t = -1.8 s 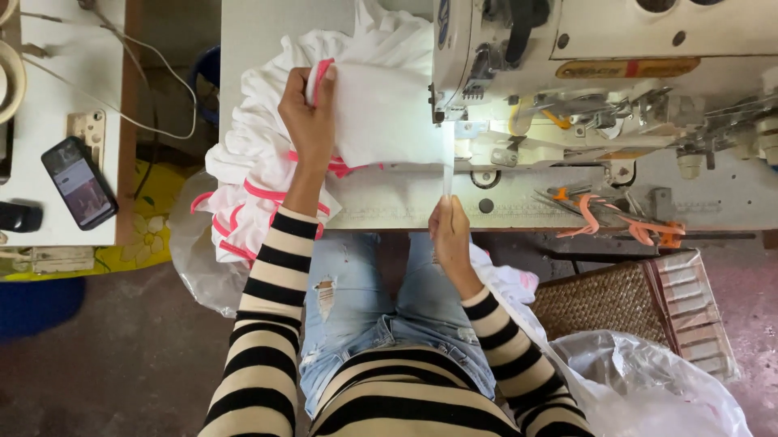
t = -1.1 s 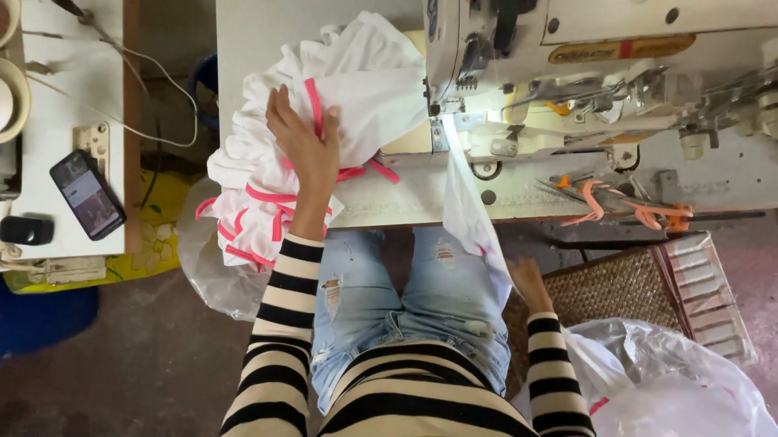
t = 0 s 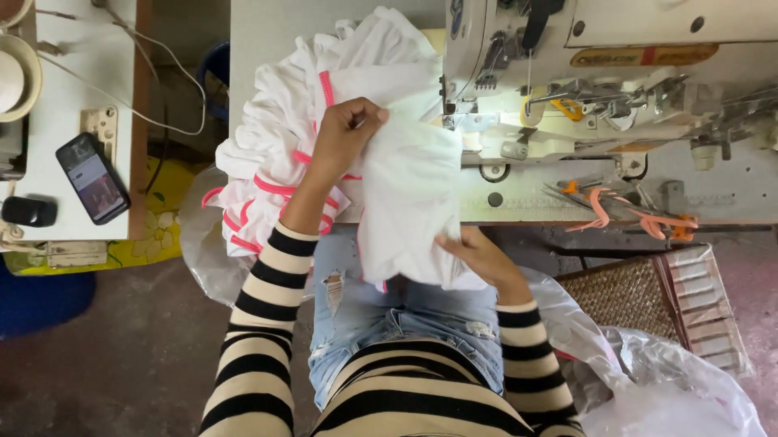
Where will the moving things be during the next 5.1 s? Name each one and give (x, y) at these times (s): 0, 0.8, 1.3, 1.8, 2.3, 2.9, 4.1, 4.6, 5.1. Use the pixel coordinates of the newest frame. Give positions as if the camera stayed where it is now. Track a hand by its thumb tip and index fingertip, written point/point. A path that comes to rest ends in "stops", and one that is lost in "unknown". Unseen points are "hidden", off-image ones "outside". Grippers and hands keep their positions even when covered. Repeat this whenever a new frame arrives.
white shirt with pink trim: (374, 85) (374, 85) (374, 85) (374, 85) (374, 85) (367, 56) (355, 85) (361, 82) (362, 77)
white shirt with pink trim: (411, 200) (421, 219) (417, 215) (409, 198) (409, 198) (408, 191) (419, 198) stops
left hand: (383, 112)/(382, 119) (383, 131)/(383, 134) (396, 142)/(386, 139) (401, 89)/(381, 93) (399, 96)/(379, 101) (403, 93)/(376, 87) (429, 80)/(437, 67) (440, 69)/(441, 48) (452, 44)/(447, 32)
right hand: (441, 239)/(433, 236) (471, 224)/(431, 215) (462, 239)/(451, 247) (450, 211)/(449, 232) (460, 216)/(460, 238) (451, 204)/(453, 225) (467, 178)/(464, 209) (449, 226)/(445, 247) (445, 218)/(446, 242)

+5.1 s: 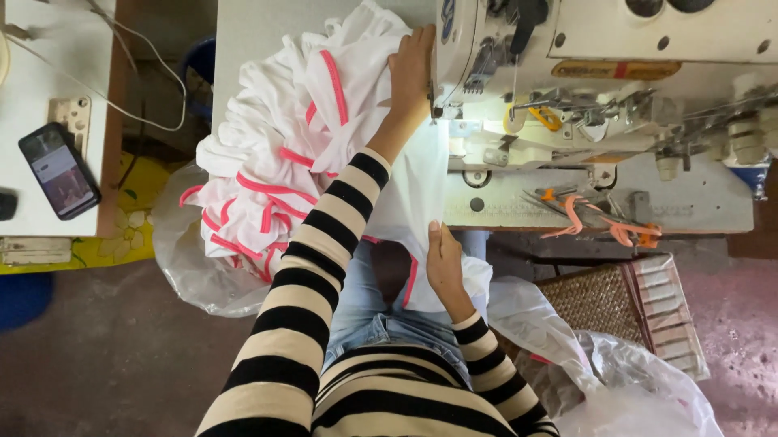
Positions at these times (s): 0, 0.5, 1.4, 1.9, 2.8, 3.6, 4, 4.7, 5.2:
white shirt with pink trim: (362, 80) (371, 68) (368, 62) (378, 50) (383, 70) (383, 70) (383, 70) hidden hidden
white shirt with pink trim: (411, 200) (410, 195) (412, 192) (414, 190) (404, 199) (385, 193) (385, 174) (392, 144) (394, 177)
left hand: (446, 55)/(442, 44) (452, 49)/(444, 45) (437, 52)/(439, 38) (449, 35)/(450, 25) (377, 169)/(350, 155) (335, 132)/(330, 148) (338, 83)/(320, 111) (360, 216)/(340, 191) (328, 200)/(323, 208)
right hand: (435, 224)/(435, 248) (435, 222)/(435, 244) (439, 221)/(436, 243) (439, 220)/(434, 241) (444, 212)/(437, 217) (438, 226)/(441, 224) (442, 220)/(439, 242) (447, 177)/(438, 185) (448, 257)/(444, 253)

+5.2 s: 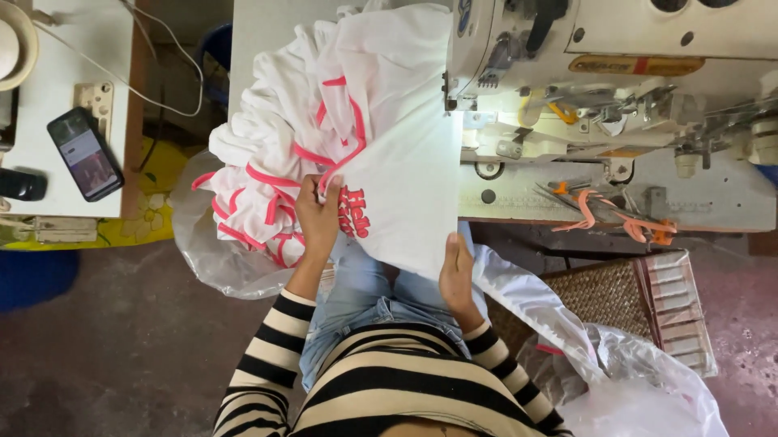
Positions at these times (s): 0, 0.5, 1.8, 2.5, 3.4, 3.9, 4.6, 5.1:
white shirt with pink trim: (401, 158) (400, 134) (399, 95) (406, 74) (340, 20) stops
white shirt with pink trim: hidden hidden (515, 299) (443, 210) (425, 222) (408, 184) (422, 197) (421, 207)
left hand: (336, 178)/(331, 187) (332, 121)/(327, 131) (338, 122)/(333, 128) (387, 60)/(355, 64) (378, 150)/(431, 196) (387, 86)/(386, 94) (389, 111)/(380, 118) (403, 122)/(386, 123)
right hand: (453, 238)/(450, 234) (450, 194)/(456, 195) (452, 218)/(441, 242) (471, 204)/(451, 200) (410, 322)/(395, 301) (431, 258)/(416, 260) (469, 202)/(466, 193) (457, 222)/(445, 222)

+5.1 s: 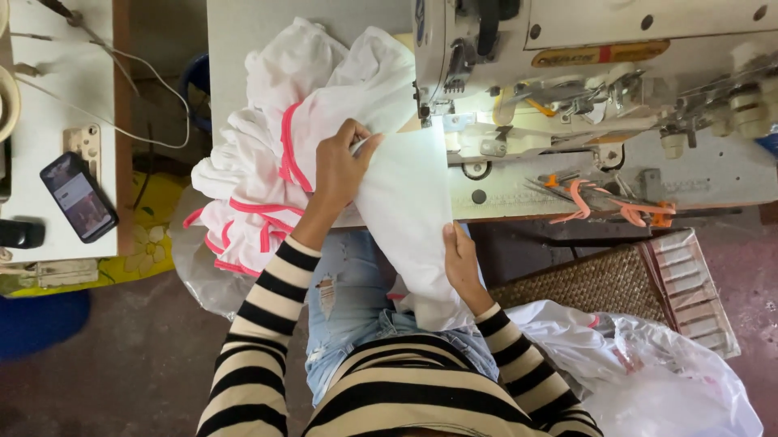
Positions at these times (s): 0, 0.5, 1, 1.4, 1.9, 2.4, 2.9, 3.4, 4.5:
white shirt with pink trim: (411, 218) (398, 191) (393, 162) (391, 164) (388, 168) (380, 147) (376, 136) (379, 141) (351, 108)
white shirt with pink trim: hidden hidden hidden hidden (532, 304) (532, 304) (532, 304) (532, 304) (467, 223)
left hand: (382, 138)/(365, 141) (378, 79)/(355, 92) (354, 26)/(343, 32) (362, 189)/(354, 187) (354, 129)/(347, 140) (344, 74)/(329, 102) (359, 217)/(351, 206) (311, 155)/(312, 156) (283, 103)/(268, 69)
right hand: (451, 229)/(439, 230) (441, 203)/(441, 225) (437, 163)/(432, 184) (443, 166)/(431, 181) (446, 213)/(431, 224) (440, 195)/(442, 218) (442, 167)/(428, 181) (448, 246)/(436, 270) (484, 244)/(498, 223)

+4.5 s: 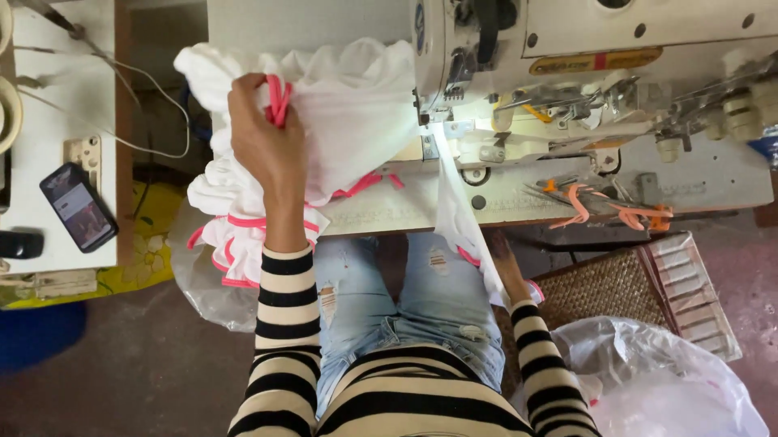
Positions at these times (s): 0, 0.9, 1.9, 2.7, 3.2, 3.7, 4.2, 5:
white shirt with pink trim: (346, 121) (298, 66) stops
white shirt with pink trim: (464, 231) (434, 256) (400, 204) (413, 237) (397, 204) (389, 173) (375, 167) (374, 166)
left hand: (279, 115)/(265, 82) (423, 223)/(406, 208) (335, 125)/(336, 129) (383, 165)/(366, 162) (369, 120)/(348, 122) (353, 62)/(337, 69) (319, 209)/(316, 212) (295, 171)/(293, 177)
right hand: (481, 252)/(495, 230) (447, 235)/(445, 219) (440, 185)/(433, 188) (453, 253)/(443, 250) (447, 210)/(440, 230) (435, 167)/(433, 190) (437, 164)/(429, 180) (448, 218)/(433, 222)

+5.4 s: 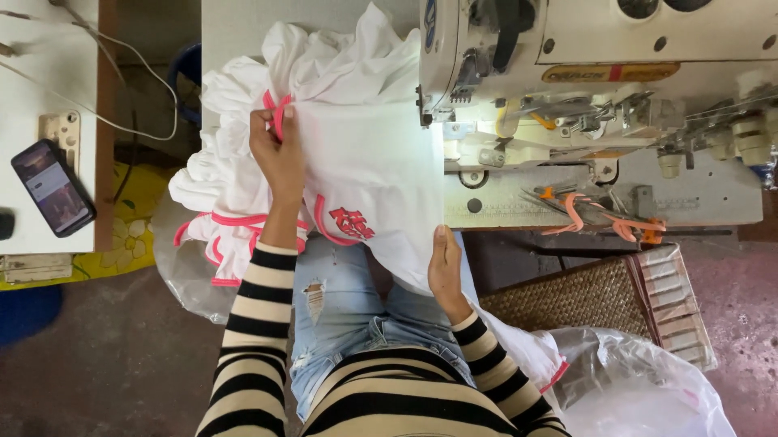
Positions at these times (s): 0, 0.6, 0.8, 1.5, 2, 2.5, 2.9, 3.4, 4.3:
white shirt with pink trim: (316, 63) (316, 63) (316, 63) (316, 63) (316, 63) (316, 63) (316, 63) (316, 63) (236, 166)
white shirt with pink trim: (371, 176) (365, 142) (367, 138) (365, 145) (364, 109) (344, 108) (362, 102) stops
white shirt with pink trim: (529, 350) (529, 350) (529, 350) (529, 350) (529, 350) (427, 220) (427, 262) (425, 266) (468, 233)
pile of white and pink shirts: (225, 180) (225, 180) (225, 180) (225, 180) (225, 180) (178, 211) (207, 227) (227, 234) (178, 236)
left hand: (281, 110)/(276, 120) (270, 59)/(261, 47) (367, 213)/(314, 181) (305, 167)/(296, 172) (297, 98)/(286, 103) (246, 95)/(169, 78) (265, 178)/(251, 176) (227, 249)/(227, 236) (167, 233)/(133, 233)
right hand: (444, 232)/(427, 244) (436, 189)/(434, 212) (435, 175)/(424, 192) (444, 259)/(432, 283) (438, 214)/(425, 237) (446, 180)/(432, 181) (462, 214)/(438, 218) (459, 218)/(445, 234) (473, 283)/(479, 284)

